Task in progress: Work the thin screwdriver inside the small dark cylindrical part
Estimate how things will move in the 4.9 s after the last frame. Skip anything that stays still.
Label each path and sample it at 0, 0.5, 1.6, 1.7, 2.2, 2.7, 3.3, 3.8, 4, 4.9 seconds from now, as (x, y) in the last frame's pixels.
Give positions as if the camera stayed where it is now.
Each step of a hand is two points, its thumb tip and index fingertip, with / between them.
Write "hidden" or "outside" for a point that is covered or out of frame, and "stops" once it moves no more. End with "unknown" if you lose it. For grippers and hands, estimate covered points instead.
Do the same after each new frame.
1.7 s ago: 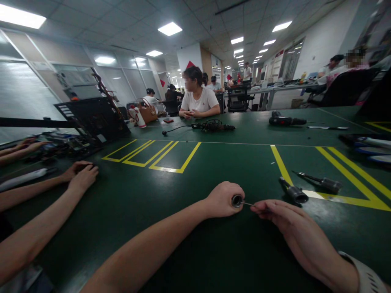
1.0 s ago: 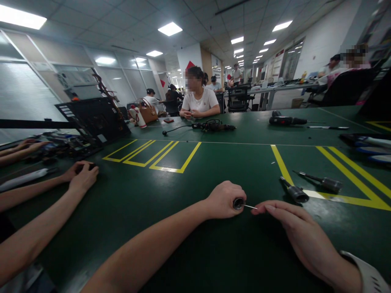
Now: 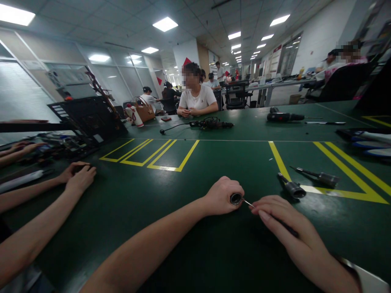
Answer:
small dark cylindrical metal part: (235, 199) (235, 197) (235, 197) (235, 196) (233, 192) stops
thin screwdriver with purple handle: (267, 215) (265, 211) (269, 218) (270, 218) (274, 217) (273, 213) (272, 212) (263, 209) (261, 205) (265, 203)
left hand: (242, 203)/(240, 201) (242, 201)/(240, 200) (242, 200)/(238, 199) (242, 200)/(238, 198) (238, 199)/(237, 194) (239, 196)/(236, 193) (240, 195)/(237, 192) (246, 198)/(237, 196) (244, 197)/(237, 196) (235, 194)/(236, 194)
right hand: (261, 214)/(250, 214) (263, 209)/(255, 213) (262, 213)/(255, 220) (264, 213)/(257, 221) (267, 209)/(262, 221) (267, 206)/(261, 218) (269, 207)/(261, 214) (256, 208)/(247, 207) (261, 199)/(250, 201) (269, 194)/(262, 202)

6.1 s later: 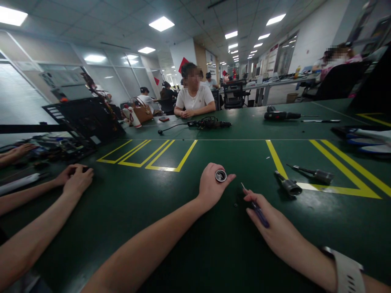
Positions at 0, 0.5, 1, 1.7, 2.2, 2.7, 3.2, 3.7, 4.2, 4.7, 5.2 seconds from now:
small dark cylindrical metal part: (221, 176) (216, 175) (225, 175) (230, 176) (234, 182) (233, 183) (233, 184) (232, 184) (234, 184) (234, 186) (235, 177)
thin screwdriver with purple handle: (255, 205) (259, 207) (276, 207) (271, 217) (264, 207) (260, 208) (258, 207) (256, 208) (256, 210) (255, 211) (269, 206)
left hand: (235, 176)/(225, 174) (230, 178)/(223, 170) (229, 185)/(229, 166) (233, 186)/(233, 167) (237, 190)/(240, 175) (237, 187)/(239, 177) (237, 187)/(239, 178) (236, 186)/(238, 177) (237, 186)/(239, 178) (236, 186)/(238, 179) (239, 185)/(233, 170)
right hand: (246, 210)/(243, 202) (254, 210)/(244, 205) (264, 194)/(264, 216) (259, 206)/(267, 228) (255, 208)/(250, 210) (252, 210)/(244, 209) (250, 211)/(242, 208) (249, 212)/(242, 208) (249, 213)/(241, 207) (250, 215)/(242, 209) (258, 194)/(257, 213)

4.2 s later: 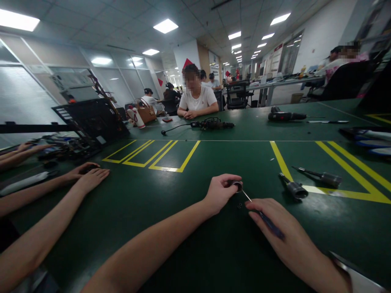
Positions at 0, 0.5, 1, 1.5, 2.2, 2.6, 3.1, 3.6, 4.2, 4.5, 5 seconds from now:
small dark cylindrical metal part: (237, 186) (237, 187) (238, 178) (234, 188) (229, 216) (231, 219) (228, 222) (229, 224) (230, 220) (231, 222) (229, 216)
thin screwdriver with purple handle: (260, 212) (259, 214) (274, 208) (276, 217) (280, 239) (270, 263) (265, 267) (265, 267) (274, 208) (271, 208) (283, 213)
left hand: (240, 188)/(242, 179) (240, 188)/(242, 180) (242, 187)/(237, 171) (237, 193)/(234, 181) (231, 224)/(229, 205) (234, 227)/(230, 211) (230, 224)/(229, 216) (230, 224)/(229, 217) (232, 228)/(232, 209) (233, 227)/(233, 209) (232, 222)/(231, 204)
right hand: (253, 216)/(245, 209) (254, 217)/(246, 211) (262, 196)/(261, 215) (259, 205)/(268, 234) (267, 233)/(263, 254) (259, 260)/(255, 276) (254, 265)/(249, 281) (256, 267)/(249, 283) (261, 198)/(260, 217) (258, 199)/(260, 220) (276, 198)/(280, 223)

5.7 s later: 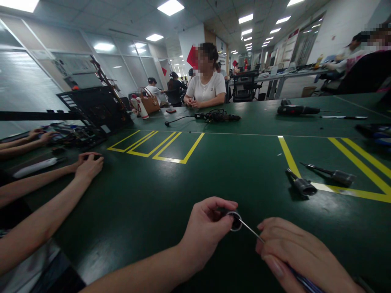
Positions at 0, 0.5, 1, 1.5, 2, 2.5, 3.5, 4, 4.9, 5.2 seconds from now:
small dark cylindrical metal part: (233, 220) (233, 219) (233, 209) (227, 162) (239, 171) (241, 176) (248, 188) stops
thin screwdriver with purple handle: (280, 256) (269, 263) (284, 248) (294, 211) (278, 200) (282, 194) (285, 198) (285, 201) (285, 198) (287, 202)
left hand: (239, 217)/(238, 211) (237, 217)/(236, 211) (243, 230)/(239, 199) (245, 167)/(235, 161) (258, 175)/(245, 175) (255, 178)/(245, 179) (259, 189)/(251, 189) stops
right hand: (267, 252)/(264, 272) (261, 254)/(255, 274) (274, 248)/(263, 254) (286, 199)/(281, 220) (281, 187)/(273, 196) (286, 191)/(279, 194) (286, 193)/(280, 199) (281, 194)/(274, 204) (285, 190)/(279, 199) (281, 196)/(274, 205)

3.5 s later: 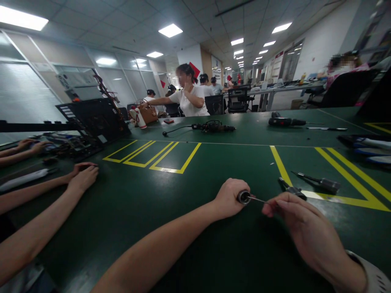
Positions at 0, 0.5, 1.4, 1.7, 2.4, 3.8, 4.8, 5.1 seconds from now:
small dark cylindrical metal part: (244, 197) (245, 197) (244, 197) (245, 197) (245, 197) (244, 195) (242, 193) (237, 189)
right hand: (277, 201)/(272, 208) (272, 202)/(267, 212) (276, 199)/(271, 207) (273, 204)/(267, 213) (270, 205)/(265, 215) (276, 196)/(273, 205) (278, 196)/(279, 205) (273, 199)/(275, 209)

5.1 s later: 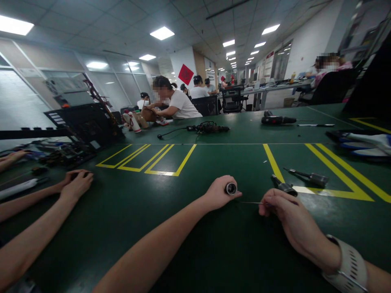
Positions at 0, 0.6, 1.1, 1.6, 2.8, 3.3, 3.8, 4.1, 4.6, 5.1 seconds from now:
small dark cylindrical metal part: (231, 189) (232, 193) (234, 194) (234, 194) (231, 186) (232, 191) (234, 192) (233, 191) (235, 195) (234, 196)
thin screwdriver with purple handle: (270, 204) (269, 203) (262, 202) (262, 202) (266, 199) (262, 205) (261, 200) (261, 201) (259, 204) (263, 204)
left hand: (243, 197)/(236, 192) (245, 203)/(239, 197) (246, 201)/(237, 199) (244, 198)/(237, 197) (240, 193)/(237, 187) (239, 192)/(236, 193) (236, 193)/(236, 195) (235, 191)/(236, 194) stops
right hand: (264, 197)/(265, 206) (270, 195)/(268, 203) (262, 194)/(257, 201) (261, 192)/(259, 198) (267, 190)/(266, 198) (256, 201)/(251, 206) (258, 194)/(253, 201) (258, 195)/(254, 202) (255, 199)/(251, 207) (259, 198)/(257, 208)

